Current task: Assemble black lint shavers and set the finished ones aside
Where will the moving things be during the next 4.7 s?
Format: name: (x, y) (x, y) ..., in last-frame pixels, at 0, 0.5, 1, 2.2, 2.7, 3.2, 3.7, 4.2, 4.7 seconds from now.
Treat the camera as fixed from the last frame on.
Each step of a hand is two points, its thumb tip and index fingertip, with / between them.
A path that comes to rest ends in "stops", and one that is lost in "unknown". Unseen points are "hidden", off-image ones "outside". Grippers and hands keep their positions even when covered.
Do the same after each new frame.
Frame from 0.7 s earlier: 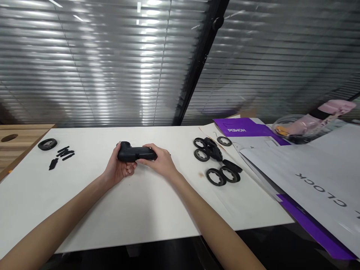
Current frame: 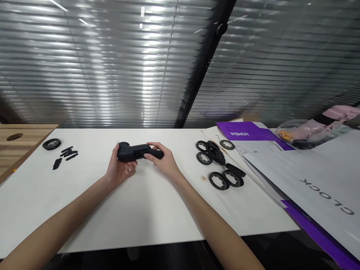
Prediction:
black battery cover: (156, 153) (153, 162) (149, 161) stops
right hand: (144, 154)/(145, 146) (146, 157)/(140, 150) (144, 159)/(138, 146) stops

